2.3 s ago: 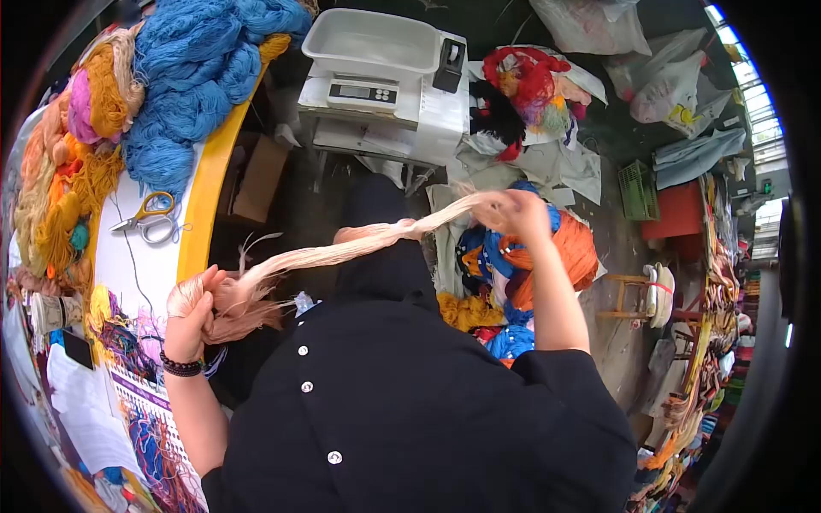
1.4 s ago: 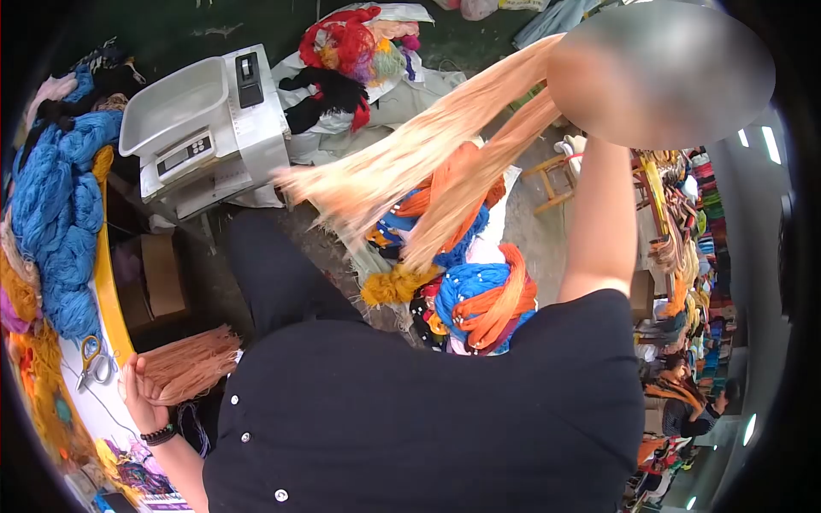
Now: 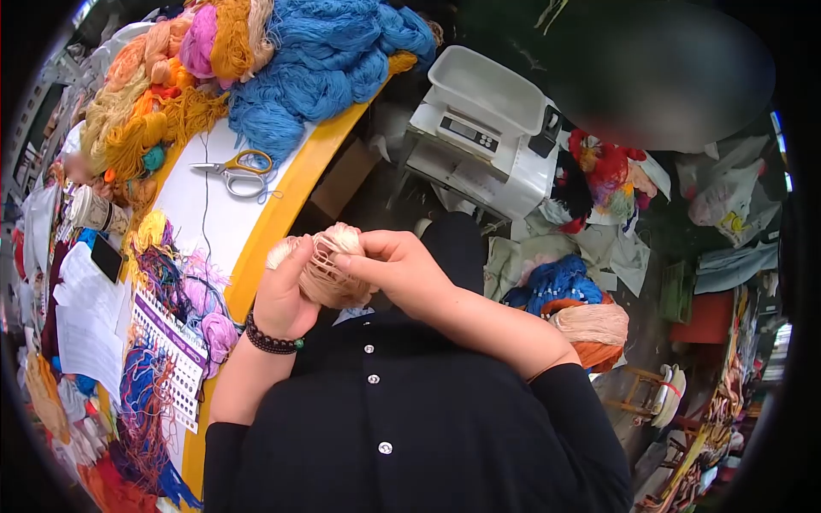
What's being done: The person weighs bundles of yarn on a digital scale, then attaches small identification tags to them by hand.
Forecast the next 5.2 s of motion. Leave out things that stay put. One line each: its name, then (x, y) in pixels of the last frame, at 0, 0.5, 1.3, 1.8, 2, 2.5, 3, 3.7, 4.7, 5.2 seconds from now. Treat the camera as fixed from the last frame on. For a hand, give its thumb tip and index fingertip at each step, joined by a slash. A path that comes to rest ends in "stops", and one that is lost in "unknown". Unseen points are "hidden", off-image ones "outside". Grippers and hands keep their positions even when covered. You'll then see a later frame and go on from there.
large peach yarn bundle: (321, 267) (274, 289) (224, 308) (226, 307) (228, 307) (232, 304) (253, 288) (253, 279) (258, 253) (341, 265)
small peach yarn bundle: hidden hidden hidden hidden hidden hidden hidden (456, 220) (679, 213) (578, 126)
left hand: (311, 236)/(342, 231) (299, 275)/(307, 298) (220, 299)/(231, 310) (222, 295)/(235, 303) (228, 298)/(240, 311) (229, 293)/(244, 296) (265, 274)/(278, 265) (177, 249)/(181, 269) (178, 203)/(198, 182) (280, 224)/(291, 232)
right hand: (341, 263)/(332, 260) (314, 285)/(308, 281) (246, 290)/(245, 291) (249, 287)/(247, 288) (251, 290)/(250, 291) (265, 286)/(262, 287) (290, 275)/(285, 282) (507, 191)/(491, 204) (721, 184)/(710, 178) unknown

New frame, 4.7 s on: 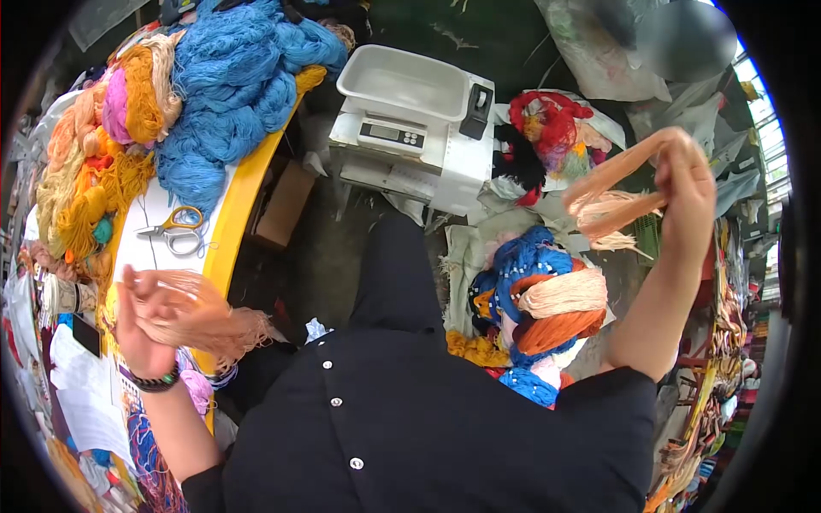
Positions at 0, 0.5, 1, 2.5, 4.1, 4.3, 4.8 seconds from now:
large peach yarn bundle: (199, 315) (275, 310) (263, 308) (262, 291) (211, 316) (213, 314) (223, 309)
small peach yarn bundle: (629, 180) (494, 106) (439, 26) (396, 84) (244, 299) (247, 296) (256, 292)
left hand: (121, 288)/(131, 265) (211, 284)/(221, 290) (222, 289)/(230, 295) (284, 281)/(295, 263) (236, 298)/(243, 291) stops

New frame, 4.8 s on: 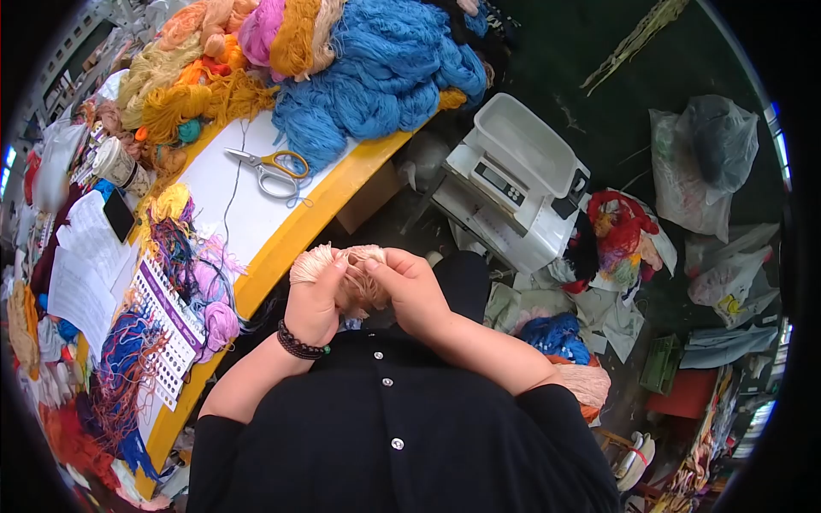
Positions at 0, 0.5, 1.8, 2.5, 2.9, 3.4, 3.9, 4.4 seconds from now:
large peach yarn bundle: (323, 267) (200, 276) hidden (356, 272) (370, 280) (370, 274) (364, 274) (323, 245)
small peach yarn bundle: (364, 267) (510, 292) hidden (520, 150) (520, 150) (520, 150) (518, 145) (450, 195)
small white tag: hidden hidden hidden hidden hidden hidden (530, 133) (371, 194)
left hand: (340, 259)/(345, 256) (136, 230)/(132, 239) unknown
right hand: (370, 259)/(352, 255) (607, 275)/(605, 271) unknown

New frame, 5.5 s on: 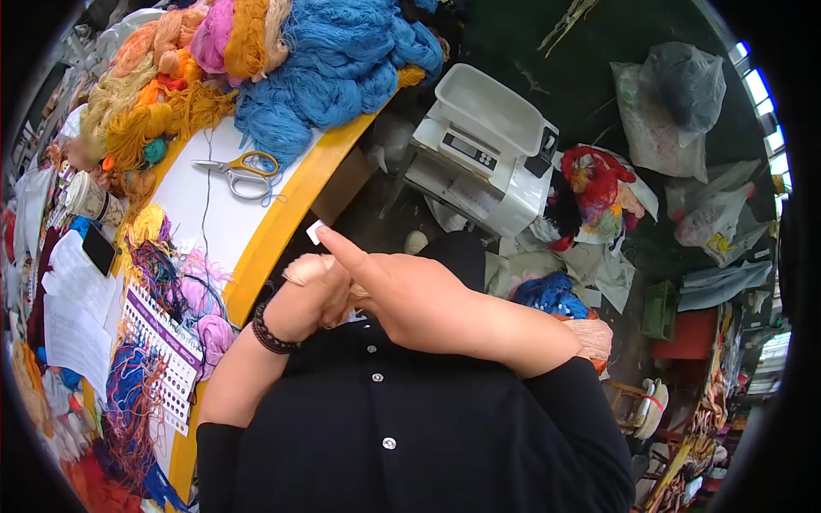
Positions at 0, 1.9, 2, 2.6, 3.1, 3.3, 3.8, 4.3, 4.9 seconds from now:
large peach yarn bundle: (308, 271) (307, 275) (306, 280) (309, 277) (309, 286) (304, 292) (309, 257) (322, 256) (318, 257)
small peach yarn bundle: (355, 295) (366, 288) (368, 288) (367, 290) (465, 280) (459, 297) hidden hidden (466, 287)
small white tag: (316, 232) (366, 258) (367, 258) (362, 274) (440, 276) (484, 297) hidden hidden hidden
left hand: (339, 261)/(362, 283) (356, 268)/(356, 268) (359, 263)/(356, 272) (356, 273)/(351, 281) (307, 277)/(311, 276) (286, 264)/(302, 261) (319, 249)/(352, 231) (334, 259)/(353, 225) (338, 250)/(350, 250)
right hand: (368, 304)/(330, 232) (375, 262)/(367, 265) (377, 261)/(372, 256) (370, 280)/(367, 272) (564, 250)/(565, 249) (572, 275)/(577, 275) (332, 277)/(327, 269) (336, 285)/(330, 288) (355, 251)/(347, 259)

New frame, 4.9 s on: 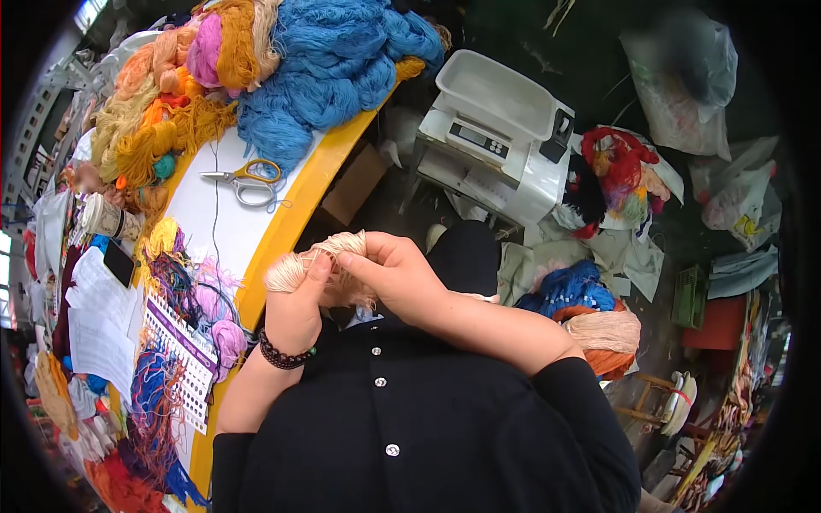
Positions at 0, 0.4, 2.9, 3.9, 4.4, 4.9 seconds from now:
large peach yarn bundle: (305, 264) (319, 272) (335, 270) (355, 238) (342, 251) (335, 256)
small peach yarn bundle: (346, 245) (351, 245) (534, 58) (491, 101) stops
left hand: (324, 257)/(338, 255) (348, 270)/(356, 262) (311, 253)/(324, 250) (382, 243)/(387, 218) (373, 254)/(383, 231) (364, 264)/(374, 231)
right hand: (341, 257)/(335, 265) (348, 259)/(347, 268) outside (371, 238)/(370, 248) (371, 248)/(365, 259) (371, 245)/(359, 254)

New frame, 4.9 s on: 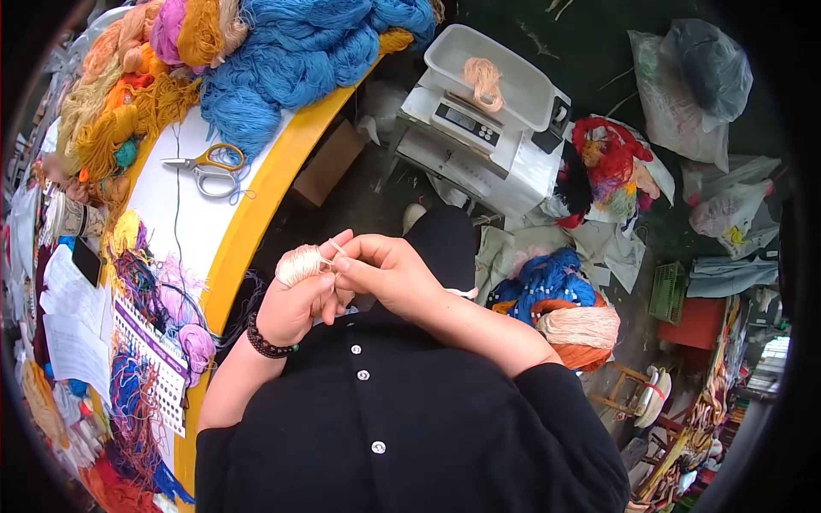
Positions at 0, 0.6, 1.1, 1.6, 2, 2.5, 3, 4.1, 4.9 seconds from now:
large peach yarn bundle: (300, 265) (301, 263) (295, 294) (306, 282) (315, 271) (321, 270) (328, 267) (271, 268) (228, 313)
small peach yarn bundle: (484, 82) (484, 82) (484, 82) (484, 82) (484, 82) (484, 82) (484, 82) (439, 144) (303, 325)
thin wisp of peach yarn strands: (333, 254) (363, 245) (613, 92) hidden hidden hidden hidden hidden hidden
small white tag: hidden hidden hidden hidden hidden hidden hidden (334, 141) (226, 300)
left hand: (333, 276)/(345, 235) (296, 271)/(312, 251) (272, 287)/(278, 273) unknown
right hand: (340, 258)/(327, 267) (384, 229)/(381, 241) unknown

